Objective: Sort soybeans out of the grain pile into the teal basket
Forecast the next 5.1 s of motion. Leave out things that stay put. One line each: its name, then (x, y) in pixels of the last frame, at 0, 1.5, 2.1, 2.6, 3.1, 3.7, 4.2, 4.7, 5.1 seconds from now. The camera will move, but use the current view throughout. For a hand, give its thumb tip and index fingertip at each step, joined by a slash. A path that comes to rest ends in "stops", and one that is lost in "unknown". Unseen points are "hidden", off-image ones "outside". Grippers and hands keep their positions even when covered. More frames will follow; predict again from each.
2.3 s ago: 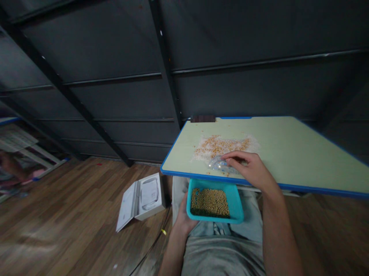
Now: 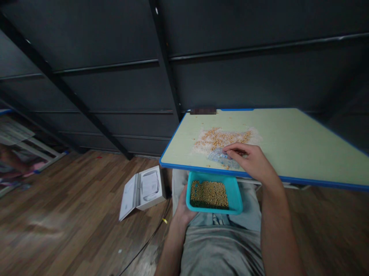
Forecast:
clear plastic scraper: (221, 156) (221, 156) (222, 155) (222, 155) (222, 158) (221, 161) (221, 162) (231, 144) (236, 140)
right hand: (228, 153)/(223, 153) (228, 152)/(223, 153) (229, 151)/(224, 152) (229, 152)/(223, 151) (228, 153)/(222, 153) (226, 155)/(220, 155) (226, 157)/(219, 157) (238, 142)/(231, 139) (243, 140)/(240, 133)

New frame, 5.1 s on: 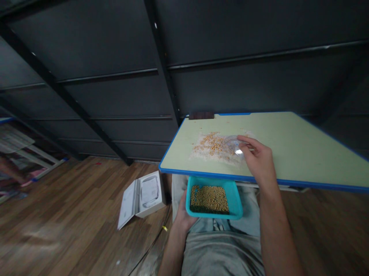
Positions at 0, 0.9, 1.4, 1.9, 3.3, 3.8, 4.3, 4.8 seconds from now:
clear plastic scraper: (234, 144) (250, 138) (244, 140) (237, 144) (228, 155) (227, 157) stops
right hand: (240, 144)/(237, 137) (244, 142)/(246, 135) (240, 143)/(241, 137) (238, 143)/(235, 140) (234, 146)/(229, 152) (233, 147)/(229, 153) (232, 148)/(228, 155) (231, 148)/(227, 155)

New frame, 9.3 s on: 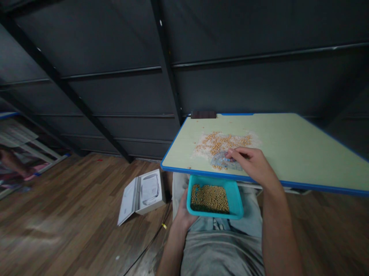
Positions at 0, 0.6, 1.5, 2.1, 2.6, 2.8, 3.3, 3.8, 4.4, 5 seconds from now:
clear plastic scraper: (225, 159) (224, 160) (226, 152) (226, 154) (224, 157) (224, 158) (223, 158) (222, 162) (222, 165) (226, 154)

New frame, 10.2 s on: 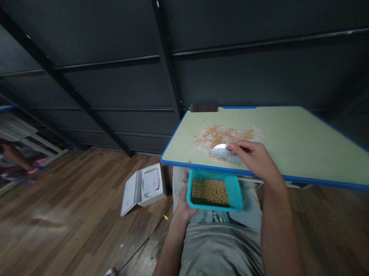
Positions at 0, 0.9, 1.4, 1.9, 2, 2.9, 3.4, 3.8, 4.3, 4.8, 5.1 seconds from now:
clear plastic scraper: (225, 153) (224, 153) (224, 153) (225, 152) (225, 153) (222, 157) (226, 151) (228, 145) (223, 153) (222, 155) (222, 158)

